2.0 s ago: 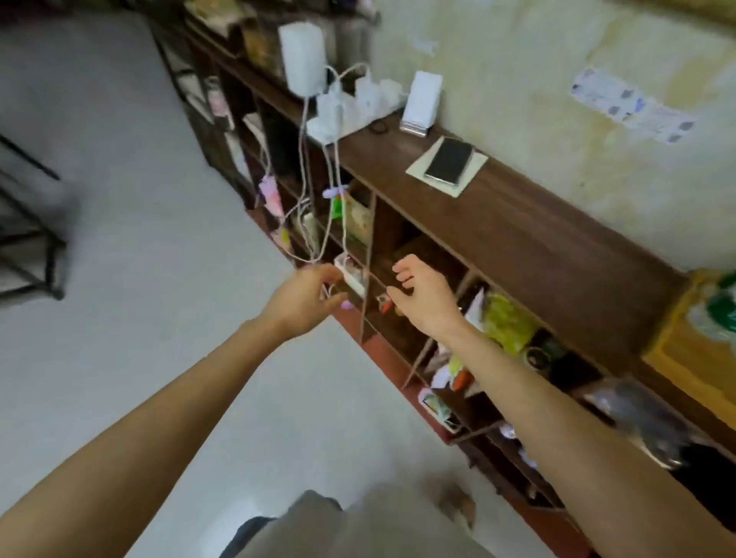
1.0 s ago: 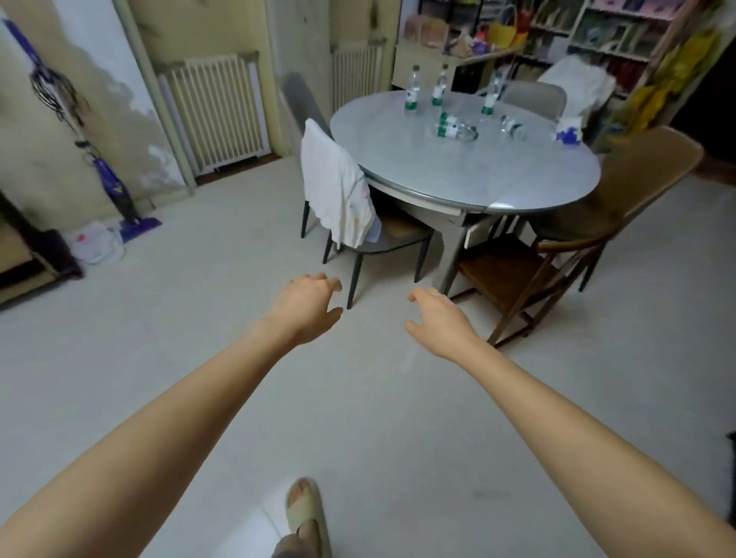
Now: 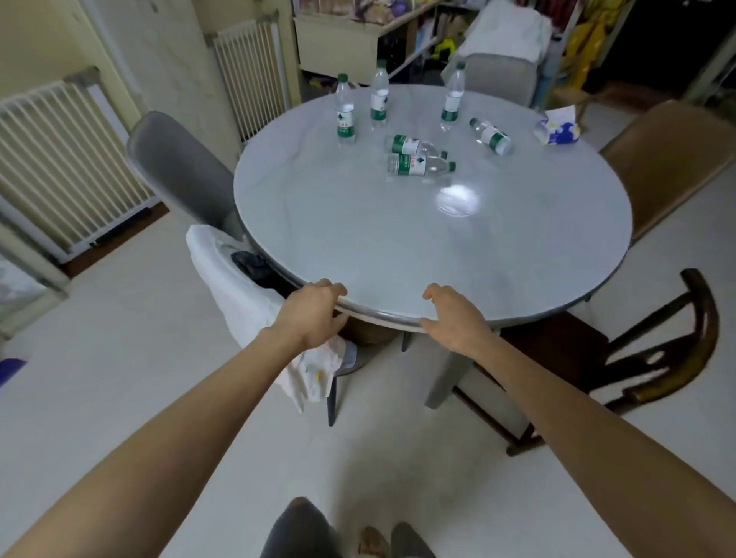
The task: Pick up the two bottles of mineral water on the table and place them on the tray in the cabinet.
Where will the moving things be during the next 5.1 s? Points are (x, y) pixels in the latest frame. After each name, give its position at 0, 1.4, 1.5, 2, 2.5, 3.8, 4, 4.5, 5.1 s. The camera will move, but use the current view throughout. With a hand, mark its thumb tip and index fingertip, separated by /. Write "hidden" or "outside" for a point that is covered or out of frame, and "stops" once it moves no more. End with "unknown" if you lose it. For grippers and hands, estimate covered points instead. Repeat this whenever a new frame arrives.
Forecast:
green-capped mineral water bottle: (414, 147) (415, 137) (415, 142) (413, 156) (414, 174) hidden hidden hidden hidden
green-capped mineral water bottle: (417, 166) (420, 173) (422, 175) (439, 191) (446, 196) hidden hidden hidden hidden
left hand: (347, 312)/(344, 289) (405, 141)/(399, 129) (410, 145)/(404, 133) (418, 160)/(403, 158) (416, 172)/(410, 174) unknown
right hand: (421, 316)/(425, 295) (417, 158)/(436, 172) (420, 161)/(439, 171) (428, 179)/(447, 184) (434, 186)/(451, 181) unknown

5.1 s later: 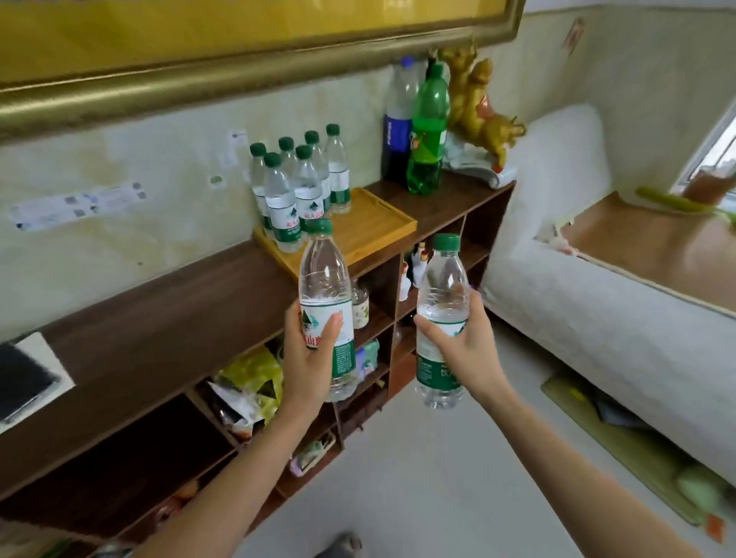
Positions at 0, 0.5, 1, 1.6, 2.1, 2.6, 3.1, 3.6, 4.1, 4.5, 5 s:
green-capped mineral water bottle: (327, 313) (336, 196) (348, 192) (341, 197) (330, 188) (330, 187) (330, 187) (330, 187) (330, 187) hidden hidden
green-capped mineral water bottle: (442, 322) (395, 177) (382, 164) (377, 175) (377, 176) (376, 176) (357, 175) (353, 173) (355, 173) hidden hidden
left hand: (337, 317)/(320, 294) (348, 203)/(327, 182) (363, 201)/(333, 192) (360, 218)/(336, 216) (346, 212)/(333, 217) (350, 221)/(330, 224) (355, 244)/(330, 239) (357, 243)/(332, 240) (332, 243)/(319, 243) (318, 474)/(292, 488) unknown
right hand: (417, 317)/(439, 289) (379, 185)/(392, 167) (369, 186)/(371, 162) (380, 213)/(377, 190) (378, 215)/(379, 197) (377, 216)/(378, 198) (359, 214)/(361, 196) (354, 212)/(358, 196) (345, 235)/(335, 228) (295, 397)/(271, 400) unknown

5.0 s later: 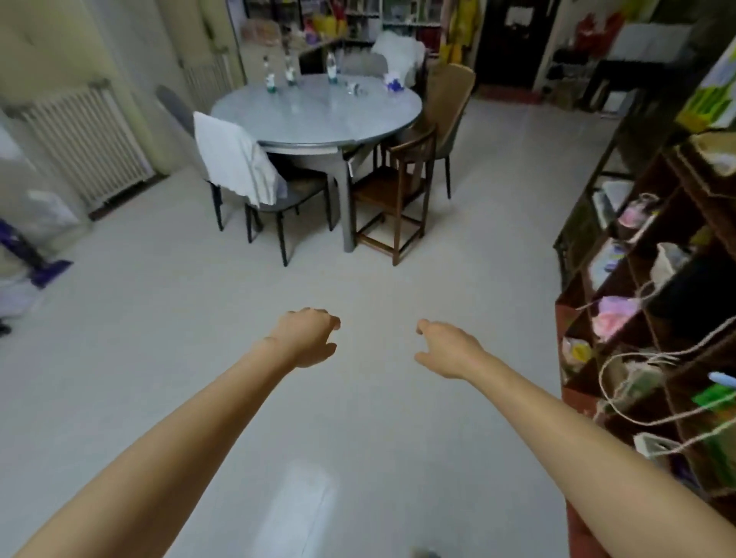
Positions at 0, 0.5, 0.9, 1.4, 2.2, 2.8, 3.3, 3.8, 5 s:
left hand: (336, 338)/(341, 318) (258, 221)/(254, 214) (202, 181)/(199, 177) (158, 144)/(156, 142) (90, 106)/(88, 106) (102, 80)/(100, 81) (145, 62)/(147, 62) (205, 58)/(209, 60) (283, 74)/(296, 71)
right hand: (417, 350)/(421, 327) (318, 212)/(319, 204) (254, 173)/(256, 169) (193, 137)/(193, 134) (121, 102)/(123, 101) (131, 82)/(134, 82) (163, 67)/(169, 67) (214, 65)/(220, 65) (272, 78)/(271, 83)

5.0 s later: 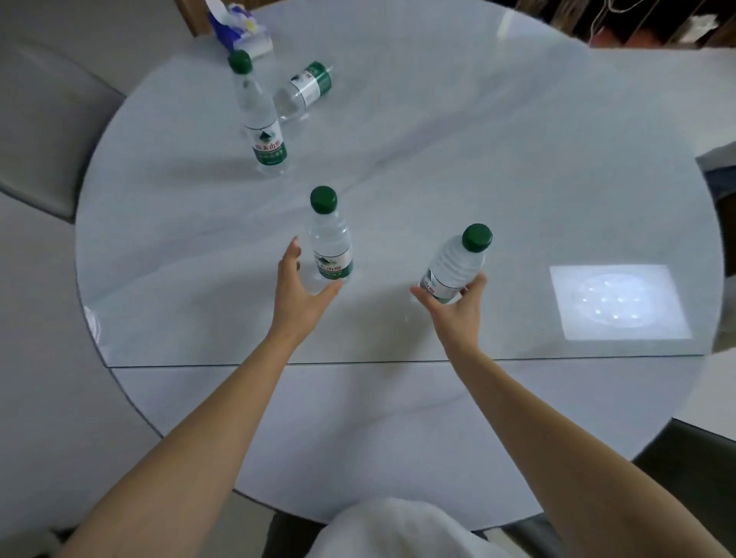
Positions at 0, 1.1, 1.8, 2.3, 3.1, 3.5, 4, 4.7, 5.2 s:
green-capped mineral water bottle: (453, 267) (473, 319) outside outside outside outside outside outside outside
green-capped mineral water bottle: (331, 236) (363, 287) outside outside outside outside outside outside outside
left hand: (340, 282)/(296, 242) (390, 288)/(385, 266) outside outside outside outside outside outside outside
right hand: (414, 290)/(462, 268) (451, 310)/(468, 303) outside outside outside outside outside outside outside

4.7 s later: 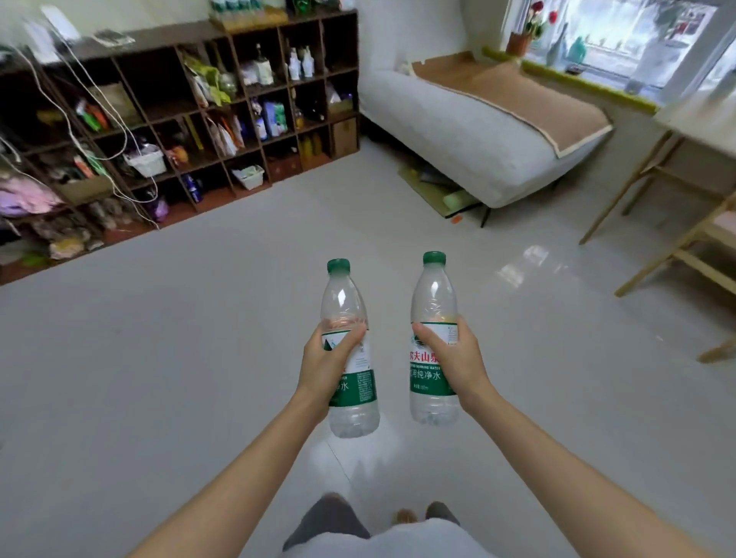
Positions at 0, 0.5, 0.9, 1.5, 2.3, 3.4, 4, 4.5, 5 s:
green-capped mineral water bottle: (435, 339) (344, 149) (326, 80) (293, 20) outside outside outside outside hidden
green-capped mineral water bottle: (347, 349) (294, 159) (289, 88) (263, 27) outside outside outside outside hidden
left hand: (362, 329)/(357, 326) (305, 152)/(300, 155) (296, 84)/(293, 88) (269, 24)/(264, 27) outside (231, 10)/(221, 3) (231, 11)/(219, 4) (221, 6)/(214, 3) (208, 47)/(199, 51)
right hand: (413, 328)/(427, 324) (334, 150)/(342, 151) (318, 82)/(325, 83) (286, 20)/(292, 21) outside (241, 3)/outside (240, 11)/(240, 1) (243, 10)/(243, 7) (211, 44)/(201, 44)

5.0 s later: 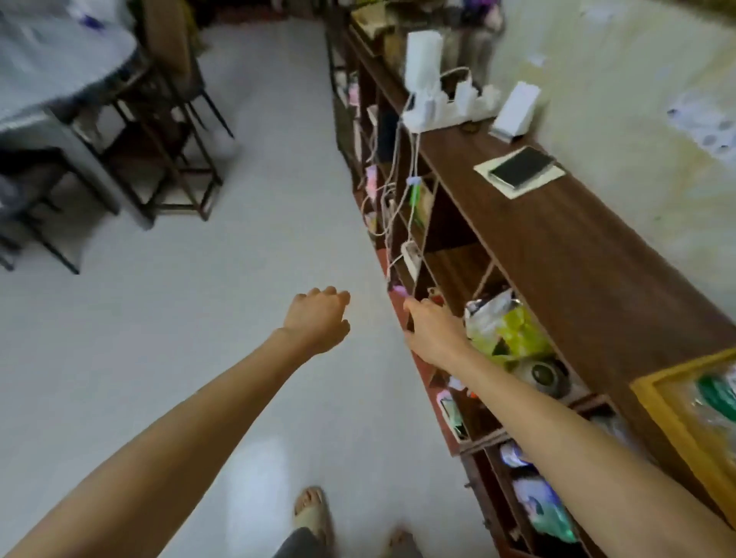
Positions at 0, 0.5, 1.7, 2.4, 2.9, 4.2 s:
left hand: (345, 316)/(346, 296) outside outside outside outside outside
right hand: (402, 326)/(407, 303) (40, 297)/(47, 275) outside outside outside outside

